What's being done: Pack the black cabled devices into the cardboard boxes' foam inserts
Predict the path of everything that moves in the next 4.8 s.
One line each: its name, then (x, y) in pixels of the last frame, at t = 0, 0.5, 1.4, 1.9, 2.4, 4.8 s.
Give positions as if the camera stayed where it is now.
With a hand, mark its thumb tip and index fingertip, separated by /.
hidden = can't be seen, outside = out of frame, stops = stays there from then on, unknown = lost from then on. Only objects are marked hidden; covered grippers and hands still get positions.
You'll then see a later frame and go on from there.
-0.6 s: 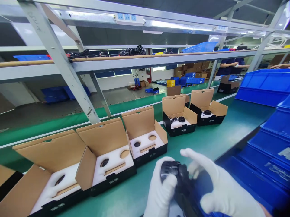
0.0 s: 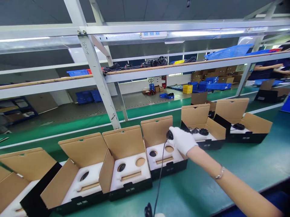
black round cabled device: (170, 135) (169, 149) (169, 148) (159, 147) (169, 147) (204, 131)
right hand: (171, 139)/(171, 131) (164, 146)/(166, 143) (163, 138)/(161, 128) (160, 146)/(160, 145) (168, 152)/(170, 155) outside

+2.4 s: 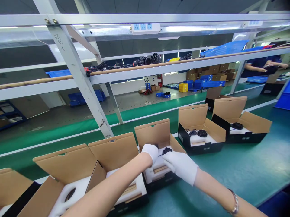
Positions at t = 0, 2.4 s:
black round cabled device: (167, 151) (203, 132)
left hand: (155, 163)/(156, 156) (280, 214)/(275, 206)
right hand: (165, 161)/(168, 165) outside

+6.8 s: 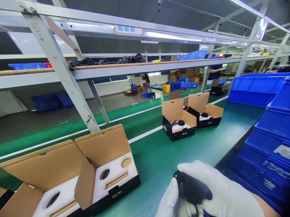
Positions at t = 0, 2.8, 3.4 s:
black round cabled device: (191, 187) (98, 186) (142, 153)
right hand: (197, 194)/(182, 171) (110, 179)/(102, 162) (135, 137)/(135, 132)

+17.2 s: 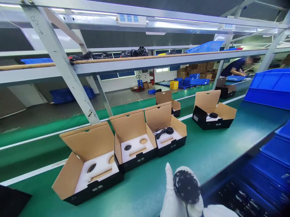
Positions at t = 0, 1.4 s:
black round cabled device: (186, 186) (169, 182)
left hand: (166, 165)/(187, 174) (157, 170)/(168, 164)

